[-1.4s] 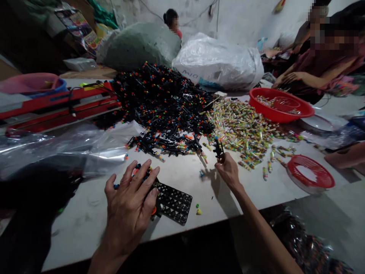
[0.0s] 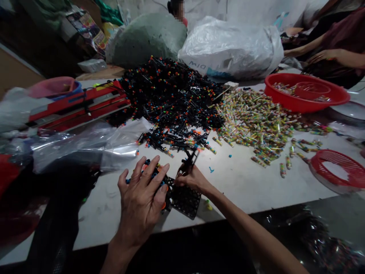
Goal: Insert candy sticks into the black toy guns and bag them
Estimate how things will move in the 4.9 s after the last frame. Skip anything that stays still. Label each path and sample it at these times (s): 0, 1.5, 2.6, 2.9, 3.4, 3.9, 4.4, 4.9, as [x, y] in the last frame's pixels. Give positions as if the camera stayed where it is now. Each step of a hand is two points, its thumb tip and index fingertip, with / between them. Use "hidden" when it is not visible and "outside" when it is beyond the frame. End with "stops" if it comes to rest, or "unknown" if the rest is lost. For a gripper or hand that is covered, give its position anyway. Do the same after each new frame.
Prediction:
black toy gun: hidden hidden [187, 170] [178, 185] [175, 187] hidden hidden hidden
black toy gun: hidden hidden hidden hidden [186, 156] [175, 174] hidden hidden
black toy gun: hidden hidden hidden hidden hidden hidden [184, 140] [209, 175]
left hand: [162, 185]/[169, 167] [164, 181]/[171, 162] [168, 183]/[173, 163] [171, 182]/[177, 165] [167, 184]/[175, 166] [169, 183]/[175, 163] stops
right hand: [178, 180]/[180, 178] [177, 201]/[178, 194] [176, 191]/[179, 190] [181, 184]/[179, 178] [189, 178]/[190, 174] [176, 178]/[174, 176] [189, 145]/[188, 142] [192, 197]/[190, 192]

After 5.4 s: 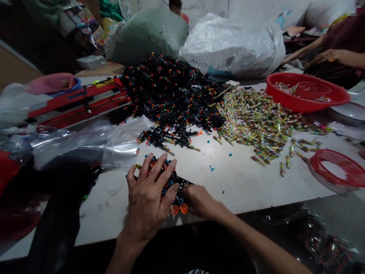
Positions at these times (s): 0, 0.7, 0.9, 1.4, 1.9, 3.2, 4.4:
black toy gun: hidden [204, 168] [190, 180] [178, 185] stops
black toy gun: hidden hidden hidden hidden hidden [195, 160] [180, 172]
right hand: [187, 203]/[183, 199] [186, 185]/[187, 181] [183, 193]/[182, 191] [188, 134]/[190, 132] [173, 134]/[171, 134] [179, 178]/[181, 176] unknown

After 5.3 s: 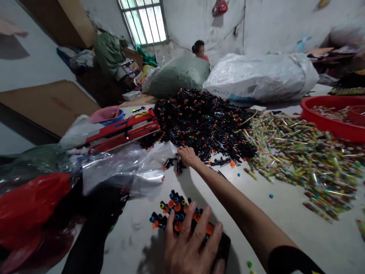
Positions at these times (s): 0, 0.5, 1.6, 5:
left hand: [217, 248]/[223, 226] [216, 244]/[224, 223] [235, 273]/[227, 222] [221, 240]/[222, 212]
right hand: [182, 154]/[179, 155] [196, 163]/[196, 166] [214, 242]/[208, 234] unknown

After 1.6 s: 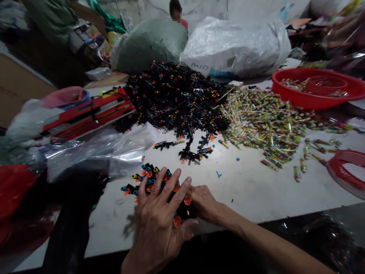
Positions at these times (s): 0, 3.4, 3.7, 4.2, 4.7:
left hand: [194, 214]/[190, 180] [186, 194]/[189, 174] [185, 195]/[189, 174] [184, 194]/[189, 174] [247, 225]/[264, 211]

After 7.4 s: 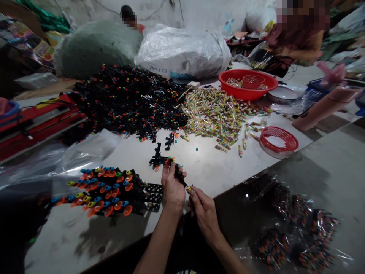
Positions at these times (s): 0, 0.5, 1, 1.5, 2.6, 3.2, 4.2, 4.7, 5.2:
candy stick: [189, 190] [203, 178] [210, 181] stops
black toy gun with yellow tip: [160, 161] [163, 160] [168, 155] [178, 172] [176, 175] [182, 161] stops
candy stick: hidden hidden [185, 141] [191, 186] [190, 188] [199, 170] stops
black toy gun: [157, 152] [157, 152] [157, 152] [157, 152] [157, 152] [157, 152] [167, 189] [179, 175] [185, 184]
candy stick: hidden hidden hidden hidden hidden hidden [210, 146] [196, 160] [193, 178]
left hand: [177, 162]/[173, 162] [169, 164]/[169, 152] [177, 155]/[179, 151] [174, 159]/[174, 160] [169, 162]/[170, 163] [171, 153]/[166, 150] [176, 191]/[179, 186] [181, 175]/[187, 174] [192, 185]/[198, 188]
right hand: [190, 191]/[182, 191] [204, 161]/[201, 157] [188, 141]/[187, 141] [190, 190]/[186, 185] [197, 195]/[191, 188] [197, 174]/[196, 169] [211, 148]/[211, 145] [195, 162]/[197, 168] [197, 172]/[197, 176]

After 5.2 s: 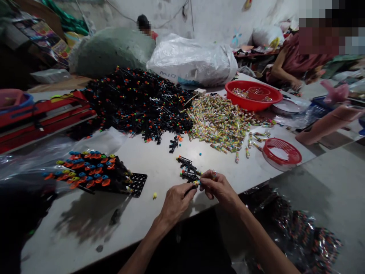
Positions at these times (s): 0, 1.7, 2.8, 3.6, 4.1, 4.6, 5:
black toy gun: [188, 188] hidden hidden [180, 179] [180, 179] hidden hidden
black toy gun with blue tip: [174, 143] hidden [174, 173] [177, 173] [177, 173] hidden hidden
candy stick: hidden [205, 176] [194, 188] [194, 184] hidden hidden hidden
black toy gun with blue tip: hidden hidden hidden [152, 132] [159, 165] [173, 172] [176, 172]
candy stick: hidden hidden hidden [214, 148] [213, 154] [195, 180] [193, 185]
right hand: [202, 178]/[201, 181] [210, 171]/[207, 171] [194, 190]/[191, 185] [221, 151]/[219, 152] [213, 157]/[213, 159] [197, 180]/[189, 175] [194, 188]/[187, 186]

